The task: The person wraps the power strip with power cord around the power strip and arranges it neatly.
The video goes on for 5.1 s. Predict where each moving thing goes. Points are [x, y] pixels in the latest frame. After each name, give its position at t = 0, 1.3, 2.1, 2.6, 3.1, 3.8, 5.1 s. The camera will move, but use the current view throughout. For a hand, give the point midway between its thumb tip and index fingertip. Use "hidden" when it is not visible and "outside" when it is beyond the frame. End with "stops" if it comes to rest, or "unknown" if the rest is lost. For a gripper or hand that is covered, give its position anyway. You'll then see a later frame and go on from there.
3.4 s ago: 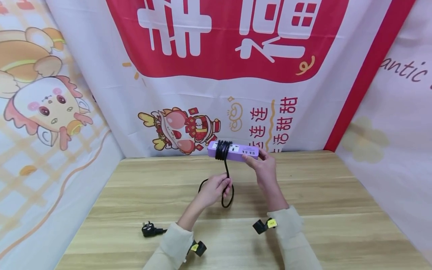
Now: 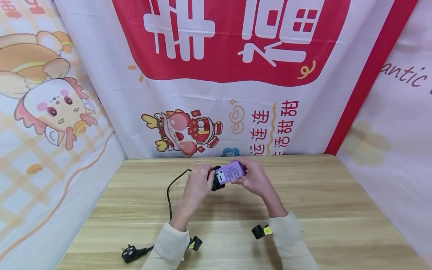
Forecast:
purple power strip with black cord: [225, 175] [241, 151] [235, 153] [227, 164] [220, 179] [218, 192] [233, 162]
left hand: [211, 169] [230, 194] [222, 187] [211, 182] [206, 180] [205, 175] [217, 171]
right hand: [228, 171] [252, 151] [248, 152] [240, 158] [231, 169] [223, 184] [238, 161]

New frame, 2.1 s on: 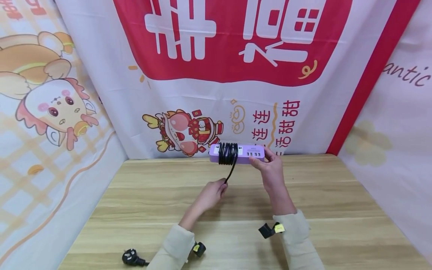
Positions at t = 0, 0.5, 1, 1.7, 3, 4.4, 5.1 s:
purple power strip with black cord: [236, 154] [228, 164] [221, 179] [219, 193] [234, 162] [240, 151] [235, 154]
left hand: [223, 188] [212, 182] [207, 181] [206, 175] [218, 171] [234, 189] [233, 189]
right hand: [250, 152] [242, 158] [232, 170] [224, 184] [239, 161] [253, 152] [248, 154]

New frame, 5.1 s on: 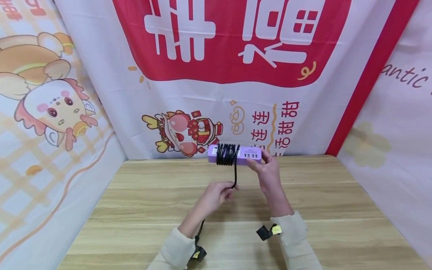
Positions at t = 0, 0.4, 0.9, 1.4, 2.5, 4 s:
purple power strip with black cord: [234, 154] [233, 155] [225, 163] [216, 180] [217, 190] [231, 162]
left hand: [232, 190] [223, 189] [214, 184] unknown
right hand: [247, 155] [247, 154] [238, 158] [229, 171] [222, 181] [241, 159]

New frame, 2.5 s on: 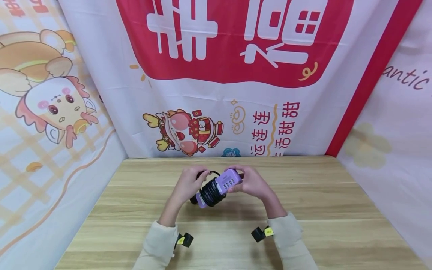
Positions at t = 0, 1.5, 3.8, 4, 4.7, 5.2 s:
purple power strip with black cord: [217, 189] [232, 161] [209, 185] [207, 189] [207, 195] [211, 202]
left hand: [207, 173] [230, 187] [208, 184] [207, 182] [202, 175] [208, 180]
right hand: [223, 181] [241, 159] [221, 177] [219, 180] [216, 186] [220, 194]

